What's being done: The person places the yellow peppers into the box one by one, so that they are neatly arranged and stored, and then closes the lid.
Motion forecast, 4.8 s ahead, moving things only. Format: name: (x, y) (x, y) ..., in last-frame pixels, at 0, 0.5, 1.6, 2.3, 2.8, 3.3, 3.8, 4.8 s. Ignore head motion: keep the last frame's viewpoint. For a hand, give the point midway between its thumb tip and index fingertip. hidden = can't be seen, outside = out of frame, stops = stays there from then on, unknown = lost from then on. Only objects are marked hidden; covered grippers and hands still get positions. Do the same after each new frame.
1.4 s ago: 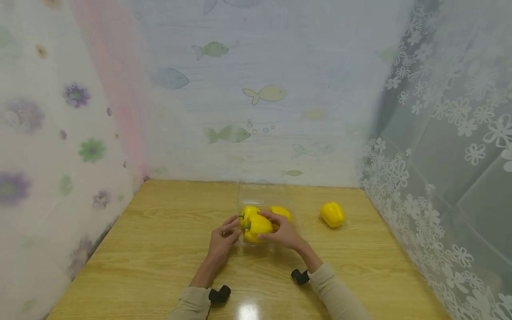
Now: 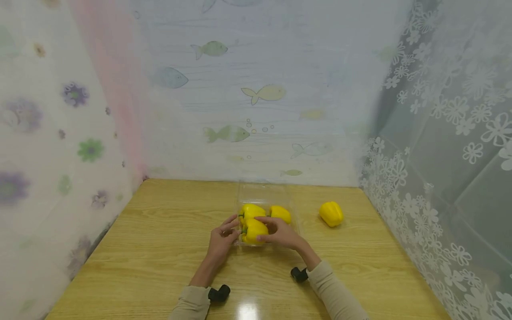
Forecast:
right hand: (253, 227) (254, 227) (252, 228) (260, 220) (288, 202) (307, 201) (327, 200) (328, 208)

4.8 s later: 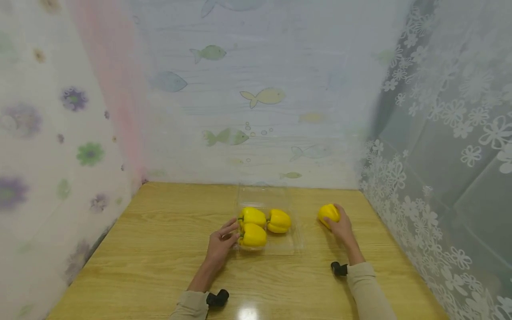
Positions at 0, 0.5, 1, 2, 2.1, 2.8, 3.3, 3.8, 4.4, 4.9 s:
yellow bell pepper: (329, 215) (324, 216) (323, 215) (310, 211) (309, 211) (299, 217) (292, 221) (286, 226) (280, 231) (278, 233)
right hand: (328, 211) (323, 211) (321, 210) (312, 208) (311, 208) (301, 214) (292, 218) (285, 221) (278, 226) (276, 229)

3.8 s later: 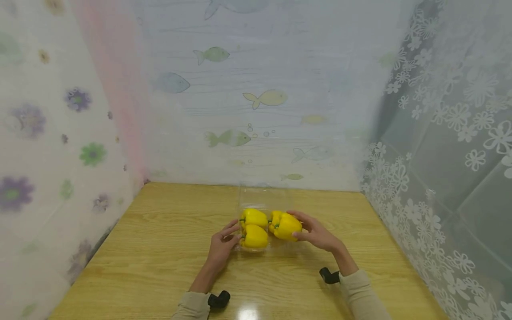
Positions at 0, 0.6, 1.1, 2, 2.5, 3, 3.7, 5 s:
yellow bell pepper: (288, 228) (282, 232) (280, 234) stops
right hand: (287, 223) (280, 228) (278, 231) (277, 233) (278, 234) (279, 234) (281, 234) (300, 217)

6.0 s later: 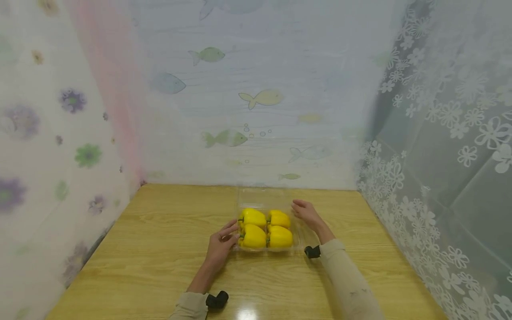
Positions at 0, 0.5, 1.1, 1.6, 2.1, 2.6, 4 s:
right hand: (290, 202) (289, 200) (290, 196) (290, 190) (291, 189) (292, 192) (294, 204)

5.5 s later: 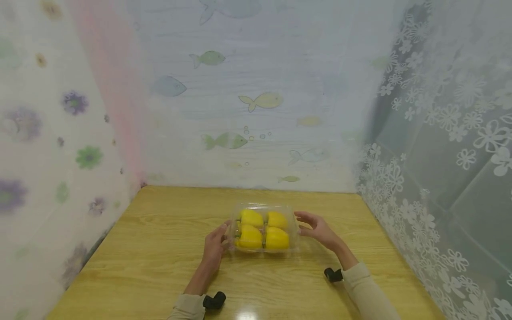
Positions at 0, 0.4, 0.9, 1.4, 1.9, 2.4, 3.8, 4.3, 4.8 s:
left hand: (226, 224) (227, 227) (227, 232) (228, 236) (229, 239) stops
right hand: (294, 221) (295, 227) (296, 234) (295, 238) (295, 238) (295, 239) stops

